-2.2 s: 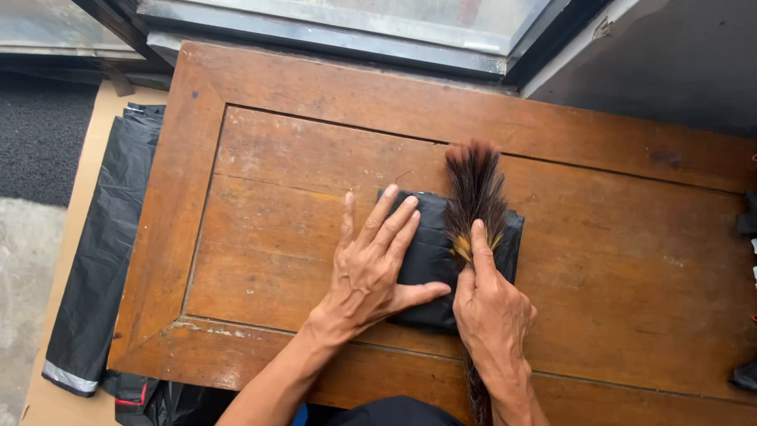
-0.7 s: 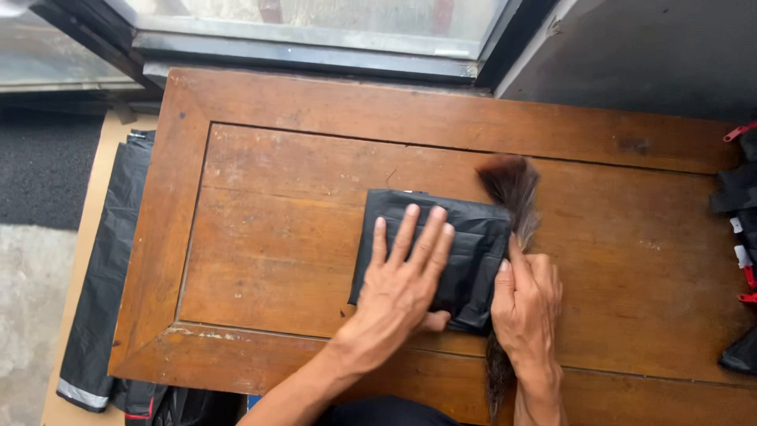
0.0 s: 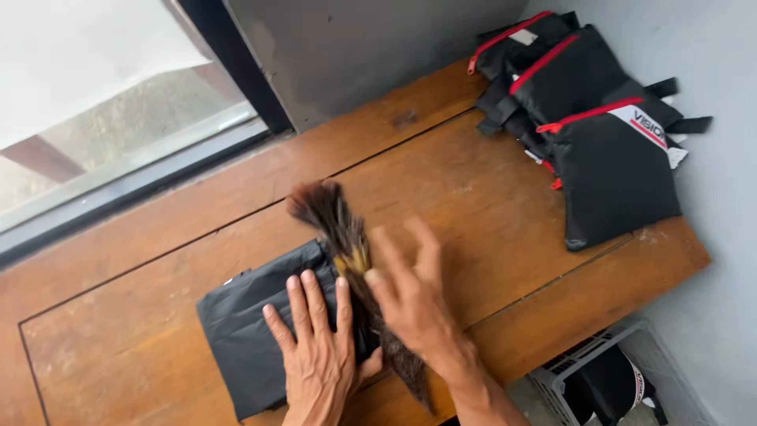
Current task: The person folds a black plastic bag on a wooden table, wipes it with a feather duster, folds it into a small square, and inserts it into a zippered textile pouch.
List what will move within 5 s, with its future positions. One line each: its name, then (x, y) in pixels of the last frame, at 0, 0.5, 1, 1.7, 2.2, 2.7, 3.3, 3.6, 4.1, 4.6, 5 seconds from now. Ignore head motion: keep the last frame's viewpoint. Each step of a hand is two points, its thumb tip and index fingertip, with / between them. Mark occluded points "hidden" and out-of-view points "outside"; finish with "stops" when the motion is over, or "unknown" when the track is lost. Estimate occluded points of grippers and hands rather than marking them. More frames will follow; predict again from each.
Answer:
folded black plastic bag: (278, 329) (278, 329) (278, 329) (253, 372) (237, 377) (207, 367) (225, 379) (235, 374) (233, 365) (193, 376) (260, 341)
black VISION pouch with red zipper: (615, 175) (547, 191) (412, 249) stops
left hand: (378, 350)/(341, 280) (381, 348)/(362, 285) (348, 387)/(320, 337) (337, 403)/(288, 370) outside outside outside outside (189, 416)/outside outside (95, 420)/(134, 359)
right hand: (377, 272)/(383, 230) (462, 267)/(495, 230) (330, 368)/(331, 332) (272, 353)/(291, 312) (244, 423)/(259, 337) outside (266, 424)/(236, 409) (261, 423)/(251, 406) (232, 425)/(221, 381) (195, 415)/(170, 393) (243, 404)/(246, 334)

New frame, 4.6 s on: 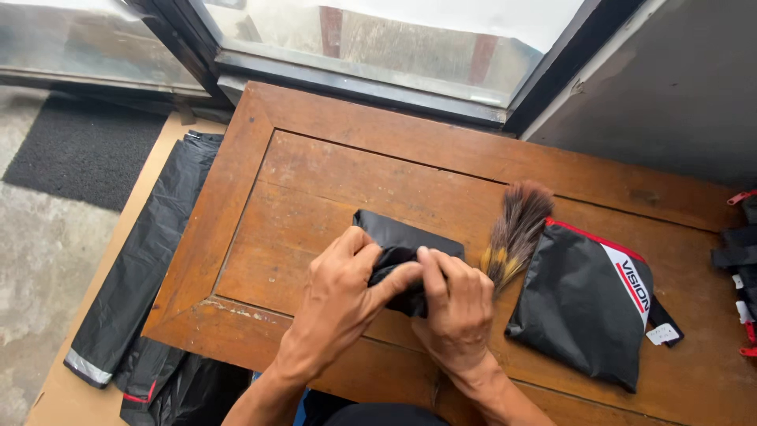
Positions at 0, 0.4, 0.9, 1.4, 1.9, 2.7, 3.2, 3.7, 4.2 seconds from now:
folded black plastic bag: (405, 254) (471, 274) (559, 378) (678, 350) (739, 293) (474, 259) (457, 262) (449, 276) (430, 288)
black VISION pouch with red zipper: (583, 302) (583, 302) (583, 302) (583, 302) (512, 270) (380, 195) (422, 168) (428, 186) (416, 178)
left hand: (414, 273)/(379, 270) (423, 233)/(414, 214) (641, 393)/(562, 337) (554, 239)/(541, 233) (475, 256)/(506, 245) (437, 224)/(414, 216) (409, 205)/(420, 193) (432, 221)/(425, 221) (430, 228)/(441, 222)
right hand: (422, 281)/(427, 254) (443, 301)/(468, 259) (481, 318)/(472, 272) (591, 340)/(626, 301) (665, 329)/(704, 271) (458, 289)/(465, 248) (442, 289)/(449, 245) (418, 297)/(454, 263) (400, 286)/(470, 247)

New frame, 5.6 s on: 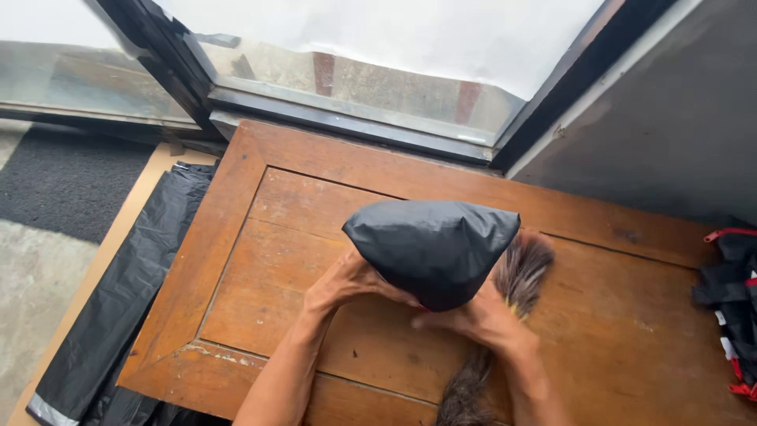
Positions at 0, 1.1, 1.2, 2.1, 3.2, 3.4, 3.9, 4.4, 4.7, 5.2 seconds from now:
folded black plastic bag: hidden (438, 272) (441, 271) (441, 262) (453, 228) (454, 218) (442, 242) (465, 244) (471, 236) (428, 282)
black VISION pouch with red zipper: (432, 246) (446, 212) (445, 216) (438, 255) (451, 231) (450, 223) (442, 242) (451, 247) (455, 241) (425, 282)
left hand: (405, 314)/(386, 203) (407, 258)/(409, 195) (409, 262)/(413, 192) (394, 253)/(395, 234) (410, 251)/(390, 266) (412, 298)/(393, 298) (400, 268)/(369, 276) (414, 269)/(386, 281) (399, 270)/(370, 269) (389, 289)/(359, 292)
right hand: (413, 332)/(451, 226) (477, 270)/(472, 211) (493, 283)/(478, 209) (425, 297)/(460, 210) (420, 260)/(416, 246) (409, 253)/(411, 234) (404, 265)/(410, 246) (425, 261)/(427, 269) (425, 263)/(426, 262) (474, 265)/(465, 251)

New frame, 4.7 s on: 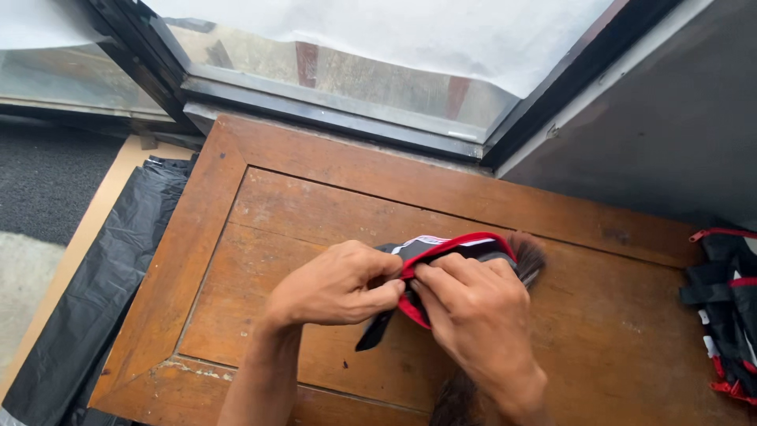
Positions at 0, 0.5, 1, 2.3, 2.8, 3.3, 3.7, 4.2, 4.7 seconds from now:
folded black plastic bag: (473, 253) (427, 303) (406, 313) (417, 317) (408, 312) (412, 250) (432, 250) (428, 195) (441, 214)
black VISION pouch with red zipper: (455, 258) (424, 303) (402, 312) (407, 266) (393, 260) (414, 247) (441, 250) (425, 208) (438, 224)
left hand: (396, 288)/(365, 287) (387, 314)/(355, 315) (411, 254)/(418, 251) (438, 276)/(437, 251) (398, 262)/(405, 253) (380, 214)/(355, 213) (402, 293)/(417, 195) (398, 236)/(395, 173) (410, 257)/(417, 201)
right hand: (424, 282)/(425, 281) (475, 283)/(465, 266) (467, 277)/(457, 249) (447, 265)/(443, 258) (428, 272)/(426, 266) (435, 279)/(432, 241) (463, 272)/(456, 246) (402, 249)/(398, 216) (405, 255)/(414, 238)

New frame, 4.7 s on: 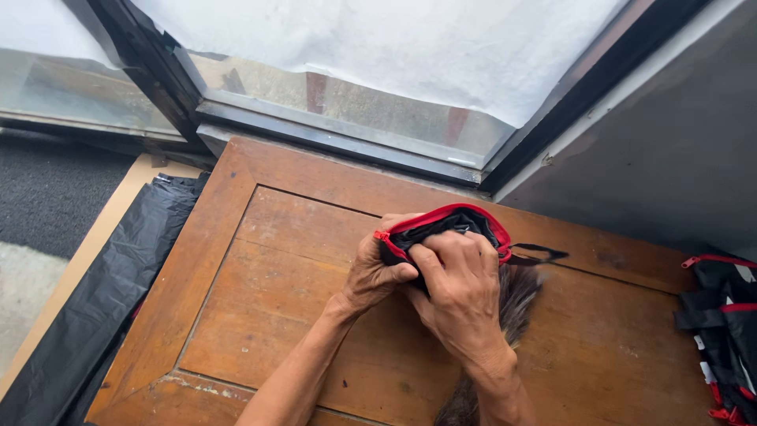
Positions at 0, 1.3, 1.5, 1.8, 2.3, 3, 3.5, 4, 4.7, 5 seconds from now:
folded black plastic bag: (440, 230) (452, 254) (432, 245) (426, 246) (437, 228) (469, 231) (430, 245) (472, 242) (506, 239) (510, 240)
black VISION pouch with red zipper: (438, 239) (444, 254) (433, 255) (426, 255) (428, 244) (435, 257) (423, 258) (445, 271) (472, 264) (469, 275)
left hand: (410, 270)/(417, 217) (419, 265)/(423, 242) (419, 265)/(421, 235) (419, 267)/(420, 230) (419, 253)/(417, 217) (421, 258)/(425, 247) (413, 282)/(421, 231) (449, 268)/(449, 246) (454, 272)/(457, 238) (453, 273)/(456, 249)
right hand: (406, 268)/(414, 252) (406, 269)/(408, 241) (427, 272)/(442, 241) (431, 278)/(435, 241) (415, 264)/(419, 237) (410, 288)/(430, 272) (414, 270)/(425, 255) (449, 277)/(470, 246) (439, 293)/(448, 259) (438, 310)/(456, 250)

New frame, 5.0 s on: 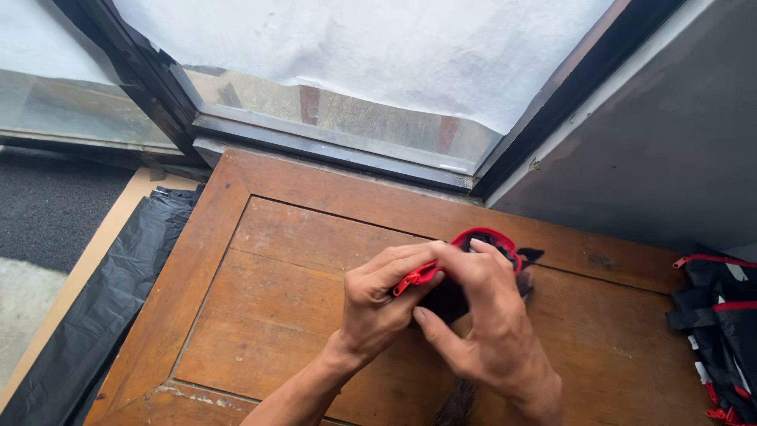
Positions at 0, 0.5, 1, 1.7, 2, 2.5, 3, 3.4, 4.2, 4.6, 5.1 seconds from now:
folded black plastic bag: (487, 243) (480, 260) (492, 265) hidden hidden hidden hidden hidden hidden hidden hidden
brown feather duster: (459, 400) (459, 400) (459, 400) (459, 400) (459, 400) (459, 400) (459, 400) (459, 400) (459, 400) (459, 400) (408, 328)
black VISION pouch with red zipper: (450, 278) (434, 276) (435, 296) (451, 283) (431, 270) (421, 267) (418, 268) (411, 270) (401, 281) (408, 295) (405, 294)
left hand: (435, 276)/(437, 253) (436, 298)/(449, 278) (468, 313)/(459, 284) (432, 285)/(423, 277) (389, 242)/(386, 232) (422, 266)/(403, 243) (417, 251)/(395, 239) (401, 296)/(386, 246) (379, 258)/(352, 212) (387, 268)/(373, 225) (378, 257)/(372, 223)
right hand: (421, 313)/(434, 253) (427, 310)/(422, 306) (458, 292)/(465, 294) (489, 245)/(497, 261) (516, 232)/(523, 250) (440, 250)/(450, 245) (426, 252)/(442, 255) (410, 283)/(438, 265) (454, 303)/(487, 271) outside outside

